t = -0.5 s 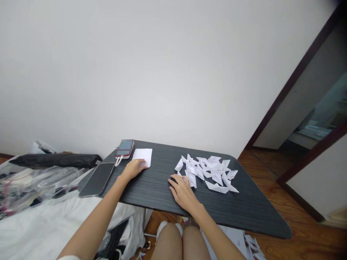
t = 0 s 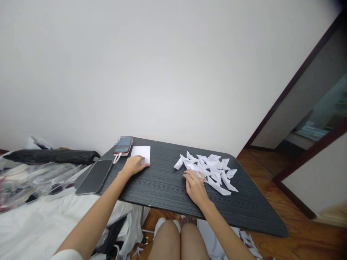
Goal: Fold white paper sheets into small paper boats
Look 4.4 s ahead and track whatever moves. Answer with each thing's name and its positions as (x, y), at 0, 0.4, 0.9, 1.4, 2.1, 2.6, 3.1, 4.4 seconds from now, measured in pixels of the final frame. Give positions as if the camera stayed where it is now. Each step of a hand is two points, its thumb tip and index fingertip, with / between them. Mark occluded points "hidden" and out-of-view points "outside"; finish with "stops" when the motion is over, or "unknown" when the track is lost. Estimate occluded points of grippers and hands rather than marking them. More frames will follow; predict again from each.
white paper sheet: (140, 155) (140, 155) (140, 154) (141, 147) (143, 151) (142, 152) (137, 145) (188, 155)
left hand: (150, 164)/(146, 160) (150, 164)/(146, 160) (147, 160)/(146, 160) (142, 152)/(142, 154) (147, 160)/(147, 159) (146, 160)/(146, 160) (135, 146)/(136, 146) (189, 146)/(189, 146)
right hand: (189, 180)/(182, 177) (190, 180)/(183, 177) (191, 180)/(183, 177) (183, 178)/(175, 175) (145, 162)/(148, 160) (146, 163)/(147, 160) (152, 160)/(154, 154) (201, 146)/(198, 144)

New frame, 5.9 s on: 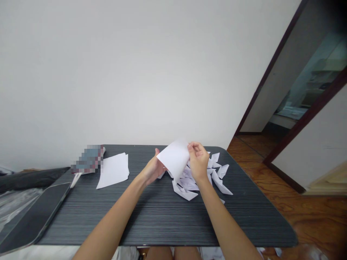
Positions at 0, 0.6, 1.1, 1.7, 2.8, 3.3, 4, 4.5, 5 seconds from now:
white paper sheet: (175, 158) (167, 167) (168, 170) (168, 171) (160, 162) (164, 150) (165, 176) (169, 154) (173, 161)
left hand: (165, 151)/(176, 154) (162, 154)/(163, 152) (165, 155)/(167, 155) (165, 156)/(167, 156) (153, 149)/(155, 150) (143, 145)/(145, 143) (146, 151)/(143, 156) (164, 149)/(167, 149) (166, 153)/(170, 157)
right hand: (189, 145)/(189, 146) (176, 155)/(174, 157) (176, 154)/(174, 156) (176, 155)/(174, 157) (165, 169)/(164, 170) (176, 155)/(173, 158) (180, 170)/(179, 177) (183, 146)/(174, 146) (178, 159)/(173, 156)

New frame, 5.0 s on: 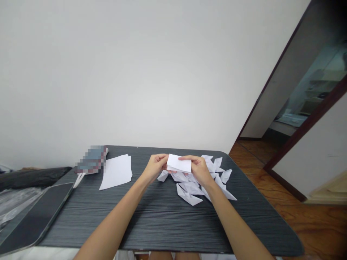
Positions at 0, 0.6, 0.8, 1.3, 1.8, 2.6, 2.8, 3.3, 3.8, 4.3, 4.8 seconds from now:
white paper sheet: (179, 164) (181, 165) (181, 165) (182, 165) (183, 173) (184, 176) (181, 172) (180, 170) (182, 171) (176, 177) (183, 171)
left hand: (172, 156)/(175, 160) (173, 160)/(175, 164) (174, 162)/(176, 165) (175, 165)/(177, 166) (179, 172)/(181, 175) (179, 175)/(180, 179) (177, 172)/(177, 177) (173, 173)/(174, 176) (176, 171)/(177, 177) (176, 166)/(174, 177) (173, 166)/(178, 160)
right hand: (184, 163)/(179, 159) (188, 165)/(182, 165) (188, 165)/(182, 165) (189, 166)/(184, 168) (183, 165)/(180, 163) (187, 159)/(181, 164) (185, 164)/(181, 162) (184, 166)/(178, 165) (186, 162)/(182, 162) (178, 169)/(176, 174) (187, 163)/(187, 168)

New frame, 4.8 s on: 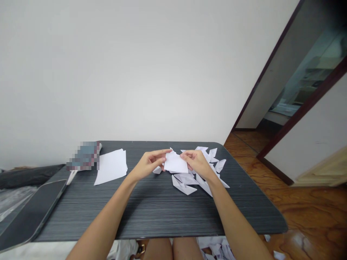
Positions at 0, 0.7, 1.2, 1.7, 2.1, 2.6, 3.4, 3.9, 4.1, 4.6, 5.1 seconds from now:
white paper sheet: (176, 163) (180, 169) (176, 162) (176, 156) (177, 158) (178, 159) (177, 161) (177, 160) (175, 164) stops
left hand: (166, 158)/(171, 152) (168, 171)/(173, 166) (169, 159)/(170, 160) (169, 159)/(171, 155) (171, 159)/(173, 157) (172, 161)/(173, 157) (173, 160)/(175, 157) (167, 161)/(174, 156) (167, 164)/(175, 158) (171, 161)/(170, 172) (167, 153)/(171, 163)
right hand: (180, 155)/(180, 160) (180, 160)/(180, 165) (176, 163)/(174, 152) (178, 155)/(182, 158) (178, 155)/(182, 156) (179, 153)/(183, 157) (177, 154)/(181, 158) (177, 157)/(177, 150) (176, 159)/(173, 157) (176, 162)/(176, 168) (178, 162)/(171, 159)

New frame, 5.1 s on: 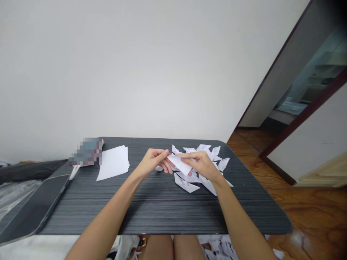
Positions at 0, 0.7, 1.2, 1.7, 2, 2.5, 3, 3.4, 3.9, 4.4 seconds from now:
white paper sheet: (180, 164) (181, 169) (180, 165) (175, 160) (172, 168) (158, 193) (162, 201) stops
left hand: (170, 150)/(174, 160) (177, 163)/(178, 166) (174, 162)/(177, 166) (170, 160)/(175, 154) (164, 166)/(165, 161) (159, 181)/(157, 184) (161, 213)/(164, 201) (163, 209)/(161, 204) (159, 204)/(160, 205) (150, 195)/(149, 200)
right hand: (182, 160)/(175, 157) (183, 164)/(174, 164) (179, 160)/(176, 164) (177, 156)/(173, 153) (169, 167)/(168, 162) (160, 185)/(165, 183) (166, 196)/(163, 197) (166, 213)/(161, 204) (167, 198)/(166, 202) (174, 195)/(174, 199)

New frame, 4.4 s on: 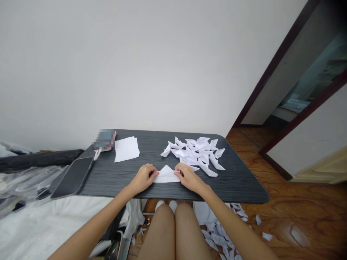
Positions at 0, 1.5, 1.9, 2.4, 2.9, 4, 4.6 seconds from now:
white paper sheet: (166, 175) (165, 176) (166, 181) (165, 177) (165, 179) (167, 178) (170, 186)
left hand: (158, 172)/(157, 176) (161, 175)/(162, 175) (161, 185)/(161, 187) (158, 179)/(161, 172) (154, 180)/(157, 178) (159, 176)/(160, 178) (160, 180)/(160, 179)
right hand: (176, 172)/(176, 175) (170, 175)/(170, 174) (173, 184)/(172, 188) (174, 178)/(173, 174) (172, 180)/(171, 176) (180, 179)/(176, 169) (179, 181)/(175, 180)

